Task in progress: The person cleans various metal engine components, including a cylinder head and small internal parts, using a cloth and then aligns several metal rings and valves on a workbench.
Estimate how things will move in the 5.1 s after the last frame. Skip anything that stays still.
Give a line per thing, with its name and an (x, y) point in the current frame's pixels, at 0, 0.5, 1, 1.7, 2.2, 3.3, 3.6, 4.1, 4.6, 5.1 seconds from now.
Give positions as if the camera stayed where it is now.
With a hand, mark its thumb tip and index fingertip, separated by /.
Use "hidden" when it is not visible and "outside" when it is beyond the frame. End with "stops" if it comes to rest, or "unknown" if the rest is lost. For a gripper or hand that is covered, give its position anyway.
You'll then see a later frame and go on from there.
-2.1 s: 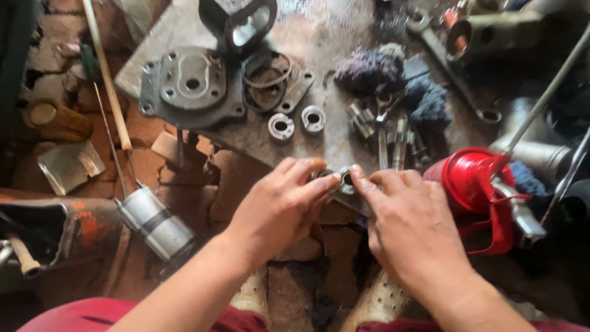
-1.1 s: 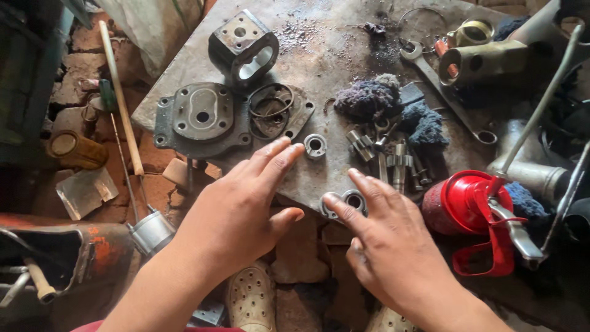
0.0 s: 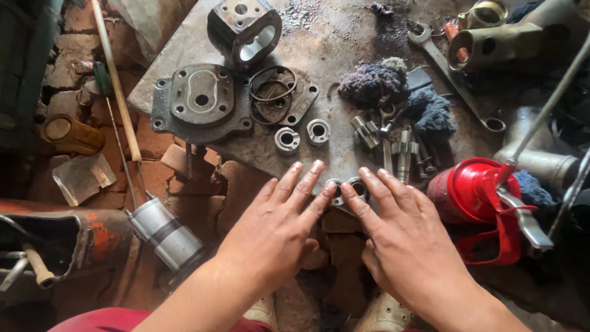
silver metal bushing: (287, 139) (287, 139) (287, 139) (287, 139) (287, 139) (287, 139) (287, 139) (287, 139) (296, 170) (298, 172)
left hand: (313, 245)/(329, 181) (316, 255)/(327, 184) (312, 261)/(328, 186) (329, 217)/(241, 109) (284, 156)/(243, 92) (334, 227)/(325, 173) (293, 172)/(267, 114) (300, 161)/(273, 135) (306, 186)/(283, 144) (302, 192)/(291, 148)
right hand: (369, 244)/(349, 181) (358, 255)/(347, 185) (353, 270)/(343, 190) (350, 247)/(390, 159) (330, 263)/(334, 183) (377, 220)/(383, 158) (373, 270)/(373, 208) (315, 306)/(303, 293) (343, 221)/(345, 181) (317, 172)/(319, 128)

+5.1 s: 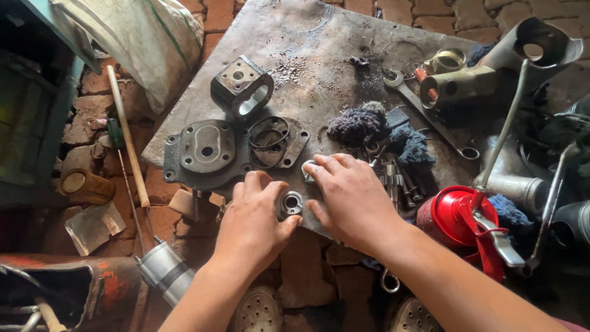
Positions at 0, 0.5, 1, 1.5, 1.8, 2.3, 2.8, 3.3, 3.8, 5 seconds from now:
silver metal bushing: (310, 170) (310, 199) (309, 201) (317, 205) stops
thin curved black seal: (321, 133) (321, 133) (321, 133) (325, 135) (317, 132) (299, 127) (312, 156) (295, 202) (302, 203) (301, 202)
left hand: (297, 221)/(284, 182) (293, 216)/(285, 193) (290, 226)/(285, 176) (297, 197)/(263, 125) (282, 156)/(239, 102) (280, 134)/(277, 116) (302, 149)/(304, 141) (274, 188)/(266, 177) (296, 216)/(288, 193) (285, 244)/(290, 196)
right hand: (309, 203)/(307, 164) (317, 214)/(318, 206) (315, 223)/(310, 204) (334, 137)/(329, 133) (330, 135)/(328, 136) (323, 130)/(325, 124) (327, 171)/(332, 138) (316, 199)/(312, 193) (315, 200)/(311, 193) (338, 213)/(305, 201)

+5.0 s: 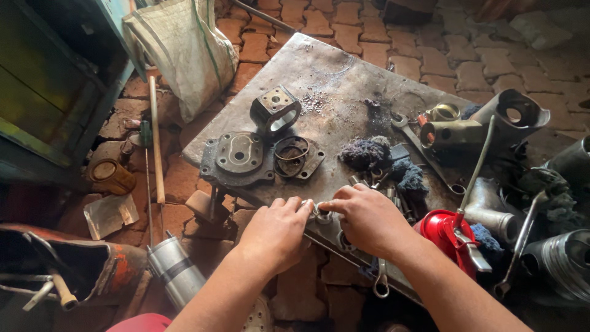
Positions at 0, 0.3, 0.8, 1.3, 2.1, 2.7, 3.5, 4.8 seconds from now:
left hand: (298, 241)/(307, 201) (306, 241)/(301, 197) (309, 231)/(301, 217) (309, 218)/(300, 214) (313, 227)/(301, 212) (309, 244)/(303, 222) (307, 242)/(305, 214) (311, 241)/(302, 222)
right hand: (345, 220)/(319, 207) (349, 219)/(330, 212) (359, 227)/(329, 210) (355, 226)/(324, 206) (360, 222)/(330, 206) (355, 223)/(328, 212) (341, 219)/(315, 200) (361, 232)/(331, 209)

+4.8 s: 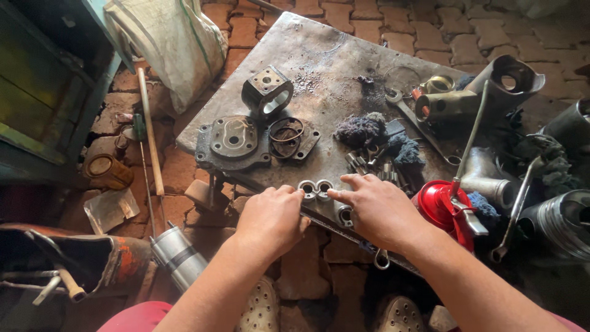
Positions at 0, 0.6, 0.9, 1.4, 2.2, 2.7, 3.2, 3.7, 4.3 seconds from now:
silver metal bushing: (307, 190) (309, 192) (317, 189) stops
silver metal bushing: (324, 189) (326, 190) (331, 189) (331, 189) (331, 189) (336, 187) (333, 187) stops
left hand: (307, 222)/(297, 204) (303, 213)/(297, 177) (315, 209)/(292, 155) (178, 276)/(150, 234) (271, 278)/(243, 228) (293, 238)/(269, 195) (289, 272)/(269, 215) (294, 272)/(272, 212) (290, 272)/(275, 220)
right hand: (356, 210)/(326, 190) (343, 203)/(330, 179) (340, 199)/(336, 169) (349, 185)/(346, 159) (343, 181)/(343, 159) (329, 209)/(327, 172) (324, 205)/(317, 179) stops

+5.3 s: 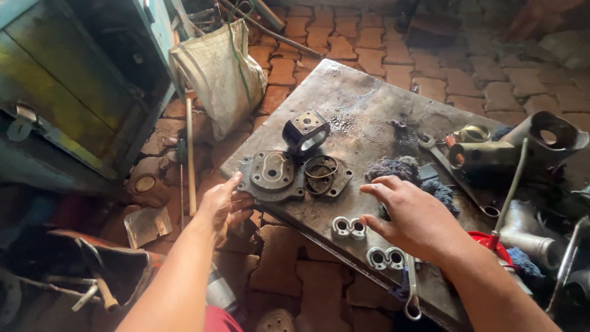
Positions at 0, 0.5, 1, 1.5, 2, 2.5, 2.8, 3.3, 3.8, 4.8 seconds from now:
small blue rag: (545, 264) (545, 264) (545, 264) (546, 276) (461, 258) (348, 234) (279, 161) (250, 159) (244, 178) (275, 160)
left hand: (239, 176)/(244, 184) (239, 177)/(241, 183) (241, 178)/(243, 183) (243, 189)/(243, 190) (246, 183)/(244, 184) (254, 196)/(242, 191) (273, 212)/(239, 168) (273, 209)/(242, 165) (270, 207)/(247, 165) (272, 211)/(248, 167)
right hand: (359, 222)/(360, 186) (470, 157)/(485, 138) (575, 214)/(589, 197) (547, 278)/(535, 255) (571, 252)/(573, 239) (363, 234)/(361, 214) (289, 168)/(291, 156) (265, 175)/(260, 158) (267, 193)/(259, 186) (293, 177)/(294, 177)

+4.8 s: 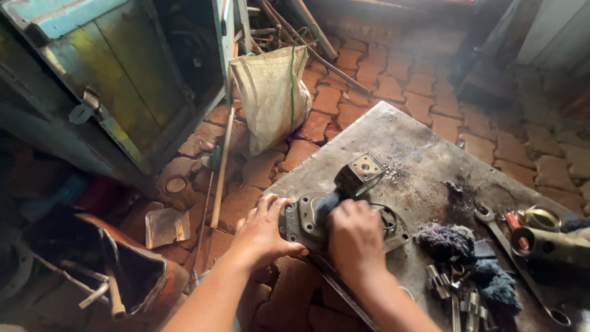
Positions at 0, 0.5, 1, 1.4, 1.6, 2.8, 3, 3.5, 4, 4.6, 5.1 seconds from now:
small blue rag: (327, 207) (307, 223) (336, 198) (307, 205) (303, 216) (325, 197) (323, 205) (336, 202) (331, 191) (291, 214) (322, 201)
right hand: (334, 224)/(335, 223) (321, 233)/(316, 226) (333, 216)/(342, 210) (309, 228)/(306, 218) (312, 243)/(307, 235) (301, 236)/(330, 200) (325, 230)/(331, 215) (333, 212)/(344, 213) (330, 202)/(338, 204) (299, 229)/(300, 229) (323, 215)/(327, 211)

